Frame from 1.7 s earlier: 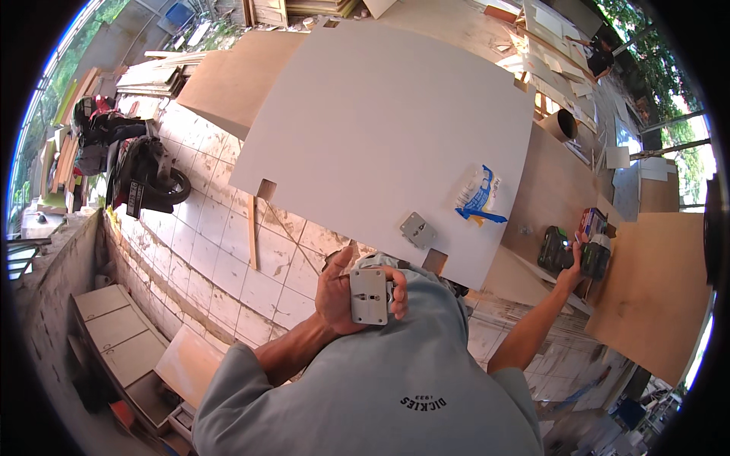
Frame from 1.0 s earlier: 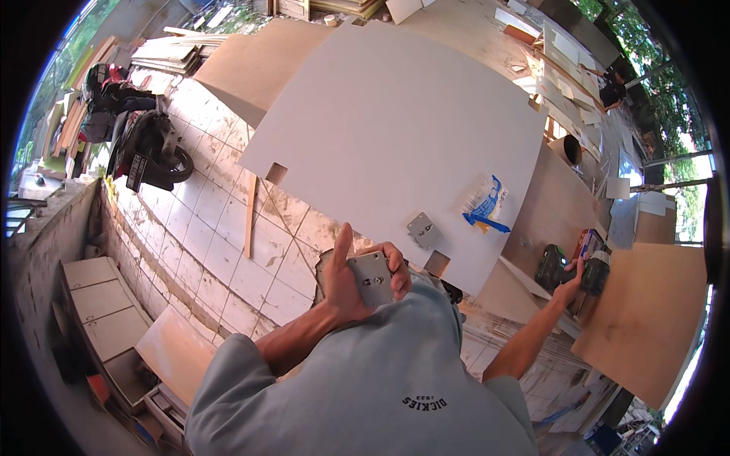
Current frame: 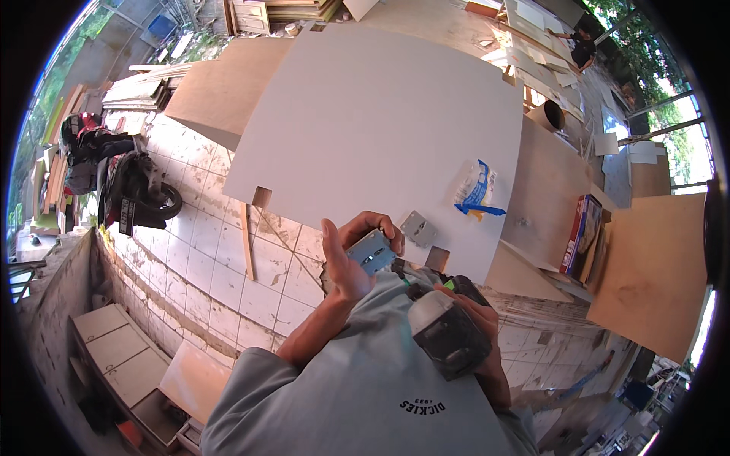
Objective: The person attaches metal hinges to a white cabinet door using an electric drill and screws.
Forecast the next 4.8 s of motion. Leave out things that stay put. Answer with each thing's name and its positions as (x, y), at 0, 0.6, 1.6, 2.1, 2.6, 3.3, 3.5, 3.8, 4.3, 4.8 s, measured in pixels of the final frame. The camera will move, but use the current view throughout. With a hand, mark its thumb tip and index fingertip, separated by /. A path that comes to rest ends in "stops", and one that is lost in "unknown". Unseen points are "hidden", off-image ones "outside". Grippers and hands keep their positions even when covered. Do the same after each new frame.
grey metal hinge plate: (372, 253) (365, 258) (367, 256) (369, 248) (334, 228) (285, 251) (274, 248) (258, 229) (265, 201) (273, 201)
cordless electric drill: (451, 325) (428, 324) (428, 321) (431, 315) (544, 277) (576, 247) (579, 249) (575, 246) stops
left hand: (316, 221)/(389, 237) (317, 230)/(387, 245) (338, 228)/(387, 248) (361, 216)/(386, 238) (334, 224)/(343, 210) (281, 253)/(282, 246) (267, 254)/(264, 252) (253, 232)/(247, 230) (259, 205)/(254, 207) (266, 203)/(259, 206)
right hand: (431, 339)/(440, 285) (413, 337)/(419, 283) (414, 331)/(418, 281) (419, 328)/(426, 278) (538, 263)/(550, 260) (574, 230)/(585, 233) (576, 230)/(584, 232) (573, 227)/(579, 230) (548, 260)/(554, 261) (510, 279)/(515, 275)

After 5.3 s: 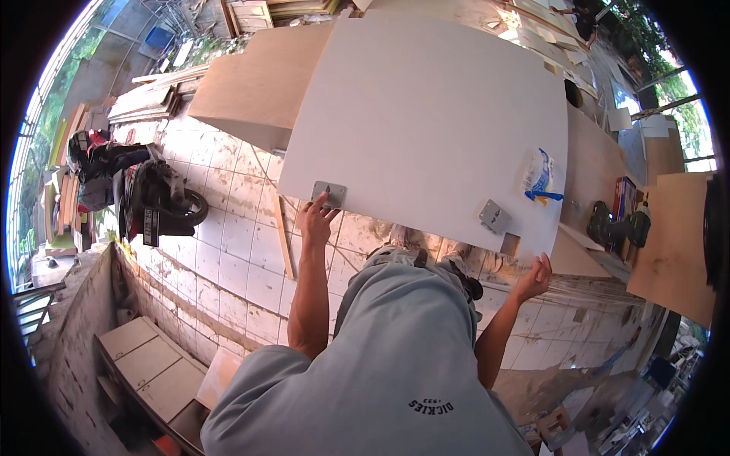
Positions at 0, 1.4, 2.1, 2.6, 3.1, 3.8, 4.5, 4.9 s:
left hand: (323, 193)/(322, 193) (318, 211)/(329, 183) (319, 209)/(328, 183) stops
right hand: (537, 259)/(543, 254) (345, 214)/(344, 185) stops

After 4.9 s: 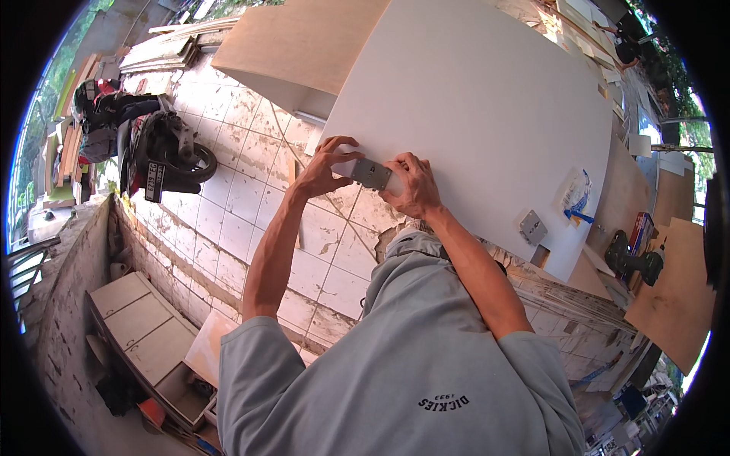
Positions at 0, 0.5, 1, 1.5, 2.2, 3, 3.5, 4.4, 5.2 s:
left hand: (347, 182)/(365, 158) (344, 183)/(363, 154) (354, 192)/(363, 151) (393, 207)/(383, 198) (336, 185)/(344, 162) (351, 178)/(361, 162) (352, 175)/(364, 159) (363, 168)/(367, 145) (496, 213)/(509, 200)
right hand: (386, 193)/(386, 167) (402, 200)/(406, 167) (529, 253)/(543, 243) (557, 274)/(568, 267) (554, 265)/(562, 257) (387, 193)/(391, 175) (390, 188)/(393, 172) (489, 317)/(489, 316) outside/(603, 448)

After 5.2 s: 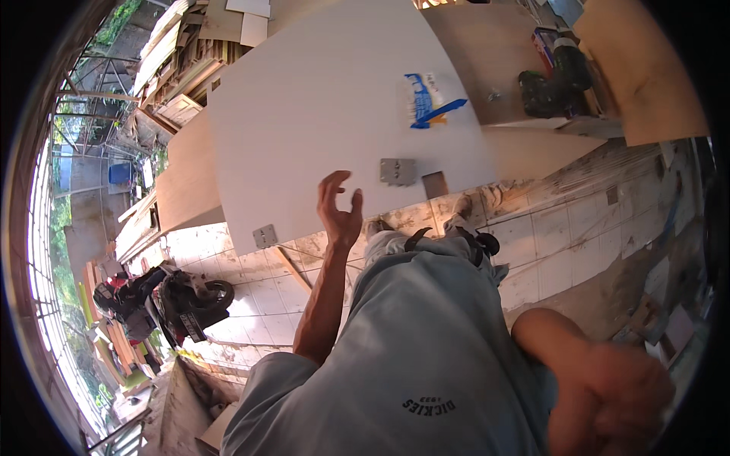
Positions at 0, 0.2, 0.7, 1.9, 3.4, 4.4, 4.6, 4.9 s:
grey metal hinge plate: (398, 172) (398, 172) (416, 177) (436, 184) (439, 182) (456, 174) stops
small clear plastic screw bag: (494, 96) (494, 96) (494, 96) (494, 96) (494, 96) (493, 94) (490, 105) (495, 153)
left hand: (356, 191)/(350, 174) (387, 193)/(388, 170) (404, 198)/(400, 168) (424, 207)/(422, 179) (435, 204)/(427, 176) (413, 176)/(398, 162) (438, 151)/(428, 135) (486, 145)/(485, 143)
right hand: (606, 432)/(611, 411) (501, 169)/(496, 151) (433, 192)/(423, 161) (460, 195)/(444, 172) (543, 139)/(554, 132) (493, 100)/(492, 85) (488, 114)/(487, 102) (496, 159)/(493, 142)

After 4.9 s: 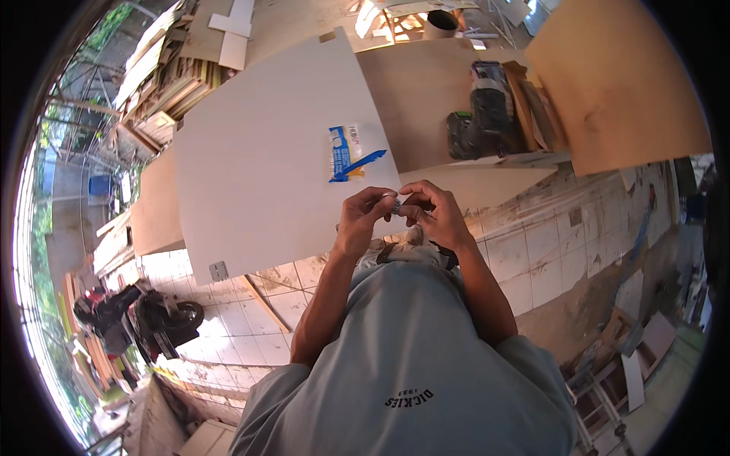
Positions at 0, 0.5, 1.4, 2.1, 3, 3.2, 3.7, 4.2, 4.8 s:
small clear plastic screw bag: (395, 207) (395, 211) (401, 197) (331, 183) (298, 192) (295, 192) (285, 194) (277, 200) (259, 221)
left hand: (391, 198)/(394, 194) (379, 199)/(386, 202) (397, 189)/(398, 194) (321, 171)/(326, 173) (297, 189)/(295, 184) (291, 189)/(288, 185) (280, 197)/(276, 187) (274, 201)/(273, 189) (264, 204)/(257, 198)
right hand: (403, 210)/(401, 193) (412, 212)/(409, 204) (404, 199)/(407, 195) (419, 141)/(418, 140) (450, 175)/(450, 161) (456, 171)/(456, 158) (473, 161)/(475, 151) (469, 149)/(487, 134) (460, 118)/(472, 108)

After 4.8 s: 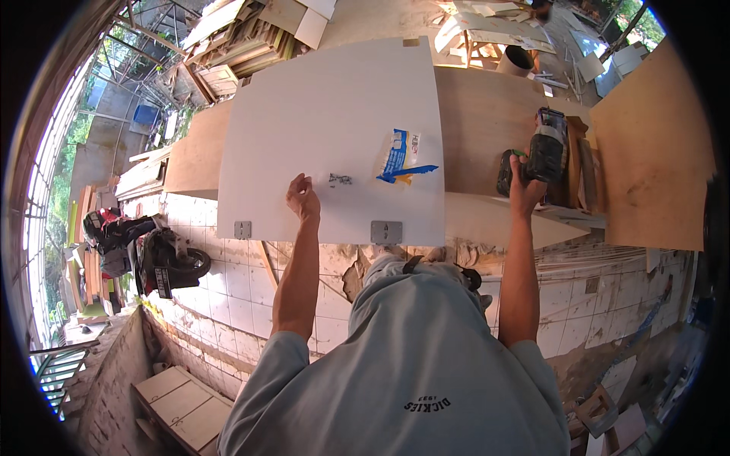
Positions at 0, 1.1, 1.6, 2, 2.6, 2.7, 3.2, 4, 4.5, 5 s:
cordless electric drill: (533, 163) (532, 270) (451, 283) (426, 285) (444, 284) (450, 284) (472, 281) (456, 266) (468, 275) (466, 274)
small clear plastic screw bag: (298, 195) hidden (311, 180) stops
single small metal screw: hidden (324, 169) (399, 249) (391, 258) (397, 267) (401, 268) (416, 266) (423, 228) (446, 231) (441, 230)
left hand: (308, 180)/(302, 173) (320, 170)/(321, 164) (392, 248)/(396, 243) (386, 256)/(392, 252) (388, 262)/(394, 255) (391, 263)/(396, 254) (406, 264)/(408, 250) (251, 384)/(255, 404) (390, 250)/(390, 235) (392, 249)/(391, 235)
right hand: (515, 156)/(529, 150) (515, 268)/(516, 257) (442, 305)/(444, 261) (429, 314)/(422, 265) (446, 314)/(431, 267) (449, 313)/(435, 267) (468, 306)/(459, 267) (453, 280)/(456, 268) (458, 286)/(467, 277) (457, 285)/(463, 275)

